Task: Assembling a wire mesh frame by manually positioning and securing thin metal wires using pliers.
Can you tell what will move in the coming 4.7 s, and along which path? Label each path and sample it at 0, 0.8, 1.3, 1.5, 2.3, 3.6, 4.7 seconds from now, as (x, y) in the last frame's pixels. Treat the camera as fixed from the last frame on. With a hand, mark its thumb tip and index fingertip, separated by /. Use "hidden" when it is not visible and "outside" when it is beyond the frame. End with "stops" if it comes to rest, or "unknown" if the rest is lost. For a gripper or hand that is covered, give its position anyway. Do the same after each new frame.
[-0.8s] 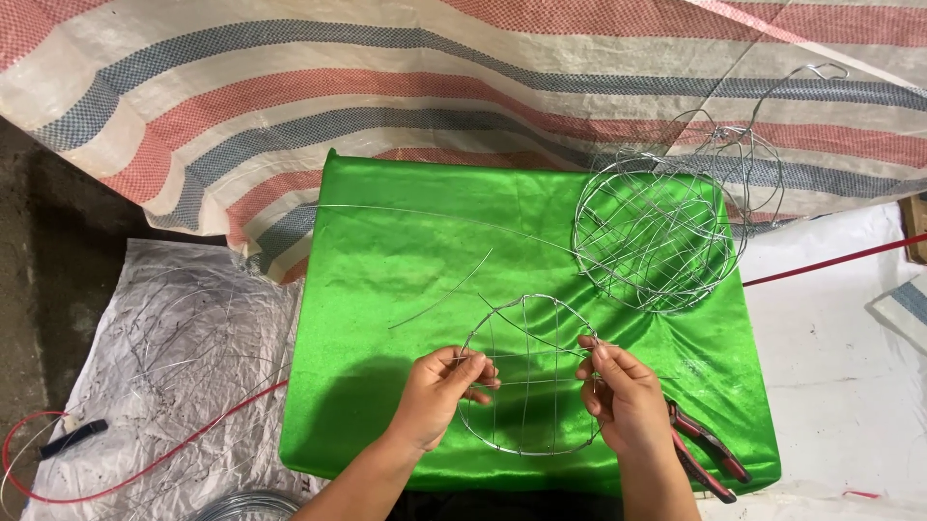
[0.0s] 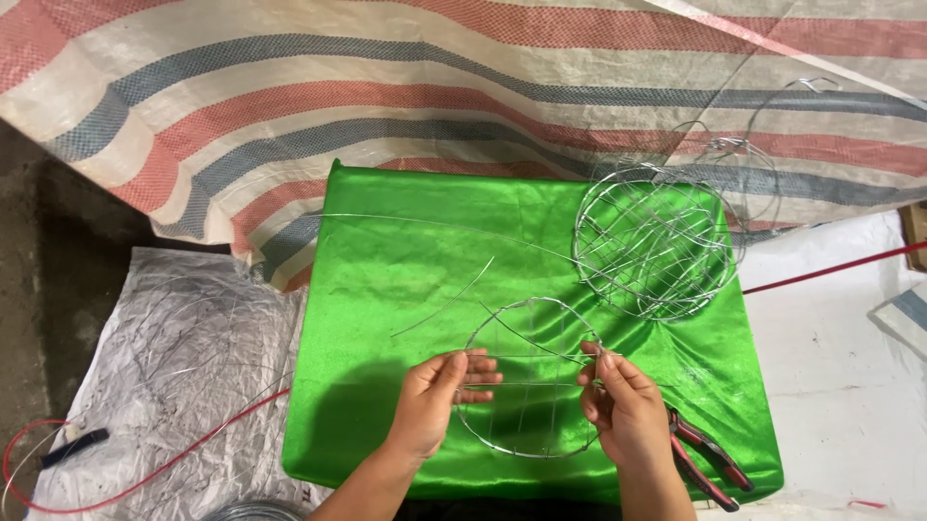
round wire mesh frame: (530, 378) (535, 375) (545, 375) (546, 388) (554, 384) (559, 383) (552, 380)
left hand: (464, 359)/(485, 355) (460, 379)/(474, 382) (449, 380)/(459, 339) (534, 389)/(527, 315) (545, 376)/(525, 380) (552, 378)/(525, 385) (529, 373)/(522, 380)
right hand: (603, 361)/(586, 355) (605, 349)/(594, 350) (606, 351)/(594, 350) (569, 365)/(563, 366) (572, 367)/(578, 390) (587, 374)/(562, 360) (568, 376)/(560, 374)

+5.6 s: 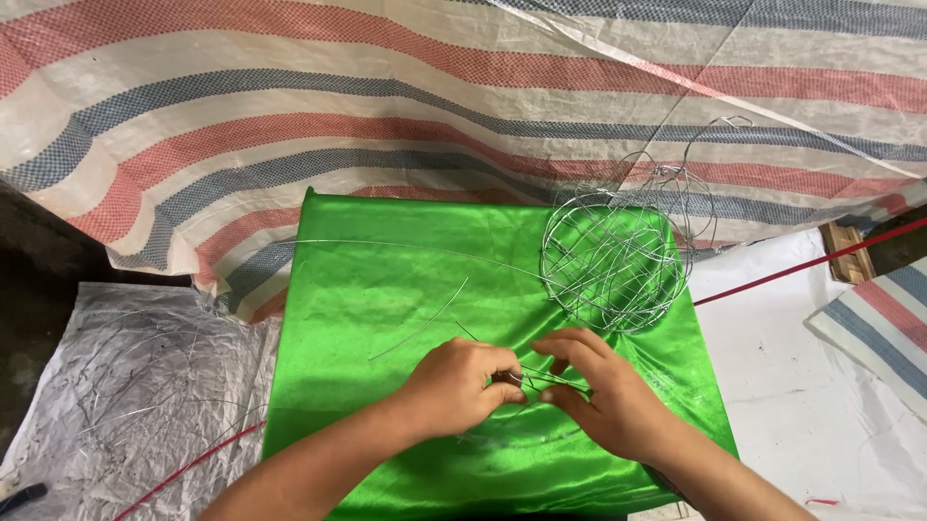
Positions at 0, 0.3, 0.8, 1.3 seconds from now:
left hand: (521, 393)/(510, 385) (528, 385)/(521, 378) (524, 387)/(522, 384) (510, 358)/(513, 356)
right hand: (542, 391)/(536, 355) (547, 385)/(549, 388) (536, 388)/(537, 388) (553, 372)/(568, 331)

